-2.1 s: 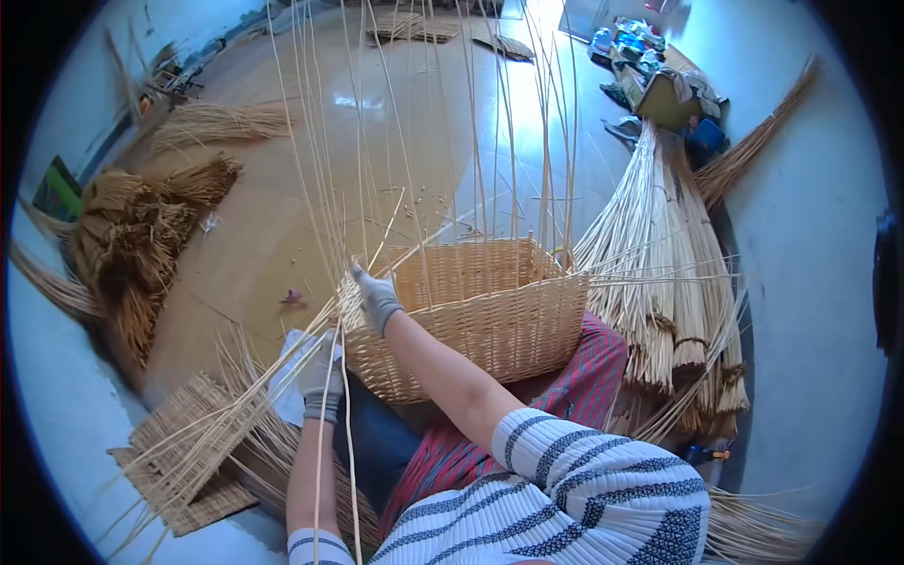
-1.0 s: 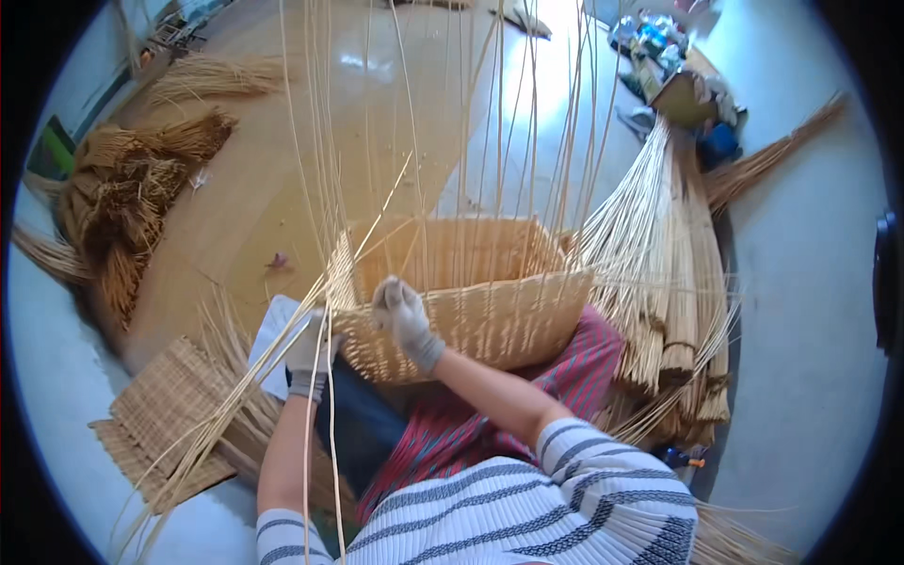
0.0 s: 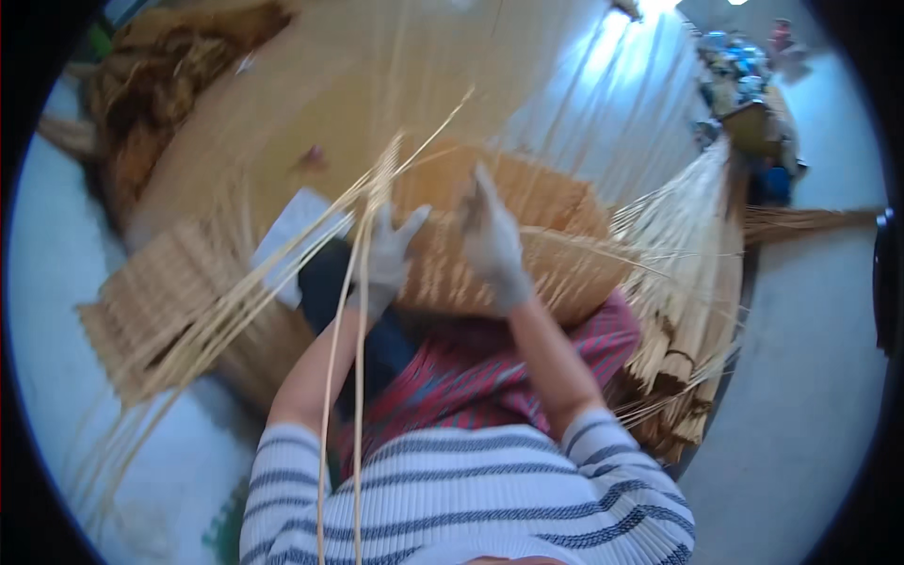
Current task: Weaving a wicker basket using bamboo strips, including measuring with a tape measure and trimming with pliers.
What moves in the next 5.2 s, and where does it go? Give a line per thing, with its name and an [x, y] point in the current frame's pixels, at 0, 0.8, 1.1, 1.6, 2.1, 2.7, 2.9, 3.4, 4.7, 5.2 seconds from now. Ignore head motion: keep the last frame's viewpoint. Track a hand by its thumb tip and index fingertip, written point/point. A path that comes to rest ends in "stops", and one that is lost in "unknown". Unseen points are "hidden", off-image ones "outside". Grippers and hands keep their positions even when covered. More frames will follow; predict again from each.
rectangular wicker basket: [501, 237] [501, 237] [497, 236] [496, 235] [491, 243] [473, 226] [478, 232] [481, 231] [498, 234] [502, 235]
left hand: [403, 253]/[422, 209] [462, 252]/[488, 211] [518, 255]/[542, 222] [571, 253]/[595, 231] [414, 243]/[410, 229] [355, 218]/[363, 205] [368, 234]/[374, 217] [382, 230]/[385, 196] [443, 245]/[450, 205] [472, 250]/[489, 210]
right hand: [469, 218]/[479, 179] [580, 200]/[598, 177] [600, 194]/[627, 172] [656, 231]/[668, 219] [565, 259]/[566, 241] [332, 273]/[330, 259] [322, 289]/[325, 275] [416, 249]/[401, 256] [489, 226]/[495, 207] [568, 221]/[579, 199]

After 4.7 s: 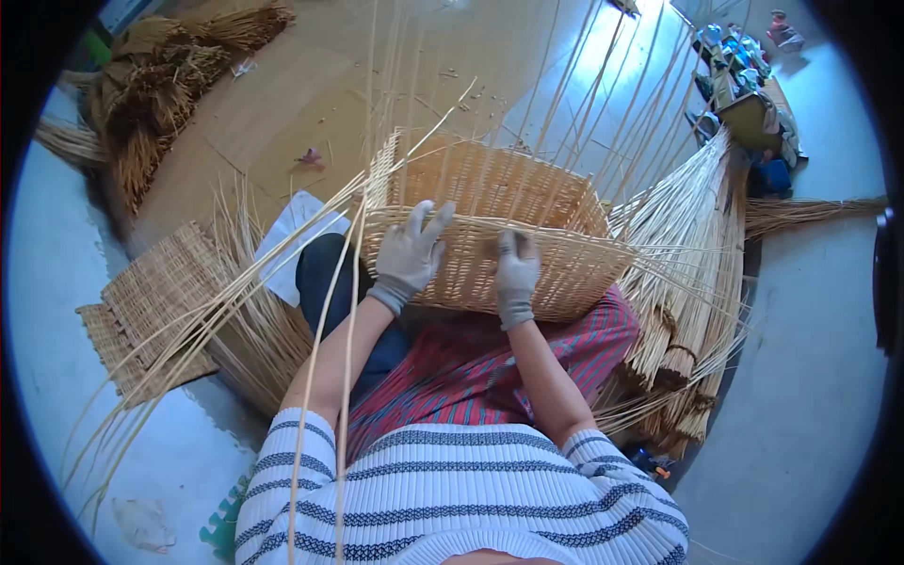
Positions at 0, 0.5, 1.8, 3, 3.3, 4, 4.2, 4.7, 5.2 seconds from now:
left hand: [437, 242]/[443, 201] [467, 245]/[482, 205] [535, 255]/[557, 216] [344, 242]/[344, 213] [365, 245]/[336, 209] [460, 248]/[471, 204] [468, 262]/[489, 214] [495, 241]/[527, 208] [560, 258]/[590, 231]
right hand: [482, 221]/[488, 203] [562, 214]/[572, 193] [631, 207]/[652, 190] [353, 332]/[320, 325] [453, 175]/[462, 156] [534, 234]/[541, 221] [510, 246]/[510, 235] [584, 235]/[590, 222] [635, 238]/[635, 235]

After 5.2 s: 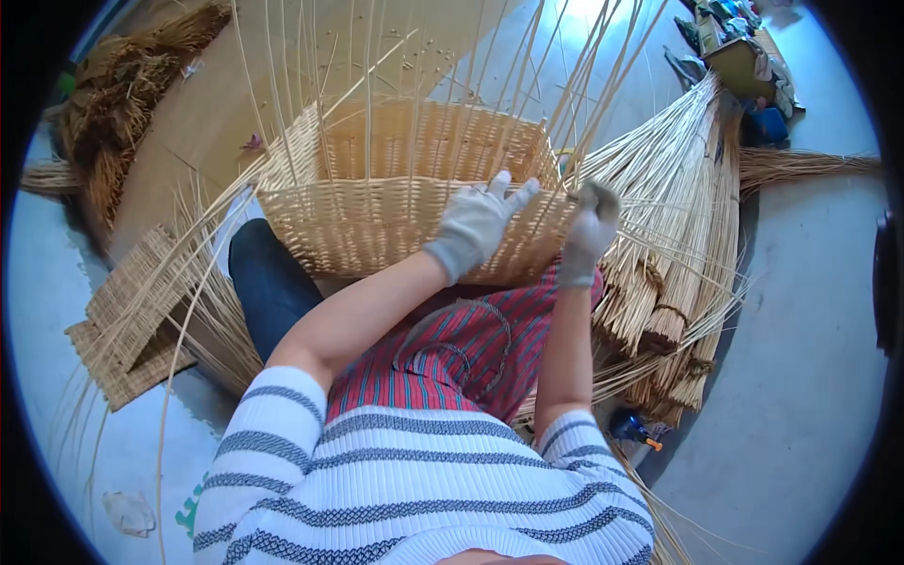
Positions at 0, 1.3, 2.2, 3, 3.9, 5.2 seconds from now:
rectangular wicker basket: [412, 195] [363, 196] [398, 193] [409, 193] [421, 199] [415, 192]
left hand: [498, 213]/[529, 179] [286, 209]/[285, 168] [291, 193]/[277, 180] [384, 188]/[375, 147] [414, 186]/[430, 176] [283, 221]/[270, 189]
right hand: [590, 185]/[590, 181] [304, 297]/[302, 286] [463, 198]/[462, 190] [513, 198]/[515, 194] [458, 158]/[465, 152] [290, 137]/[299, 133]

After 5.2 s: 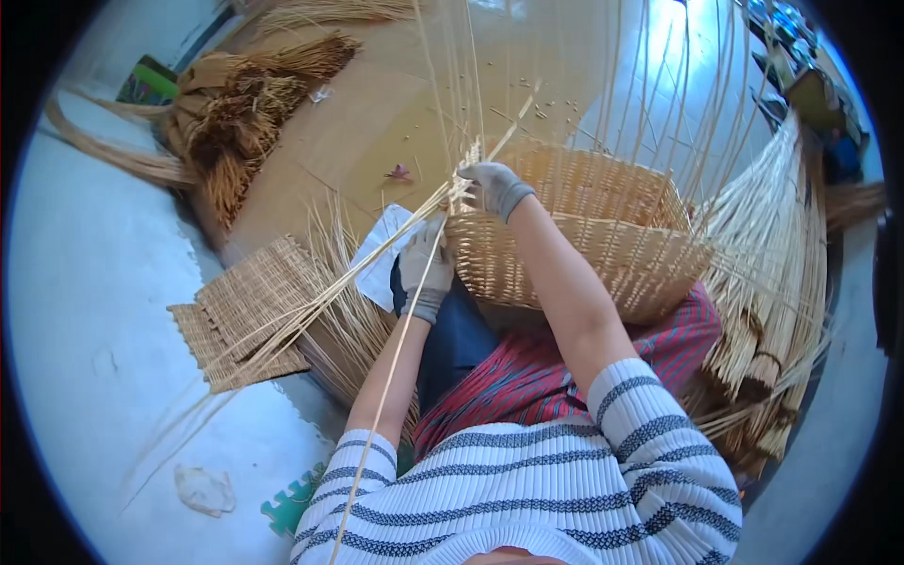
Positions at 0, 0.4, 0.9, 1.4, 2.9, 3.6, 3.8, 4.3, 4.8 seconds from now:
rectangular wicker basket: [572, 233] [576, 231] [578, 232] [577, 230] [571, 230] [579, 232] [575, 232] [569, 232] [548, 231]
left hand: [449, 246]/[440, 215] [449, 241]/[439, 209] [444, 239]/[436, 210] [439, 245]/[431, 217] [551, 250]/[568, 212] [615, 242]/[640, 221] [655, 252]/[675, 230] [571, 246]/[575, 233] [445, 240]/[443, 231]
right hand: [457, 170]/[460, 168] [463, 174]/[506, 135] [461, 177]/[471, 148] [451, 127]/[448, 130] [604, 197]/[607, 176] [714, 242]/[716, 238] [706, 208]/[715, 188] [681, 270]/[688, 254] [429, 289]/[423, 273]

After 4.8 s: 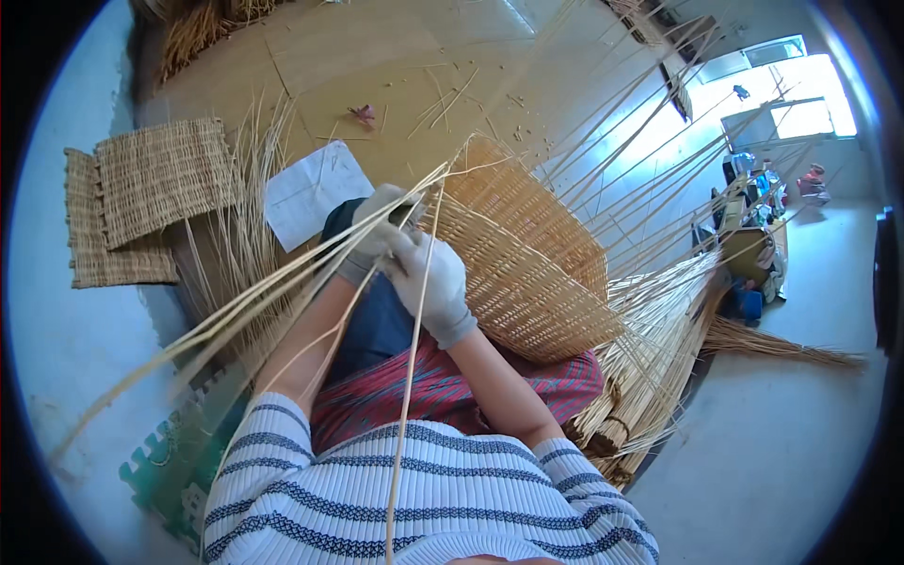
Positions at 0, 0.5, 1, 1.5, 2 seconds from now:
left hand: [411, 213]/[412, 202] [423, 205]/[428, 182] [412, 219]/[420, 189] [423, 196]/[434, 177] [435, 195]/[433, 182]
right hand: [384, 258]/[385, 238] [383, 261]/[386, 239] [406, 226]/[401, 212] [399, 233]/[403, 226] [503, 199]/[521, 179]

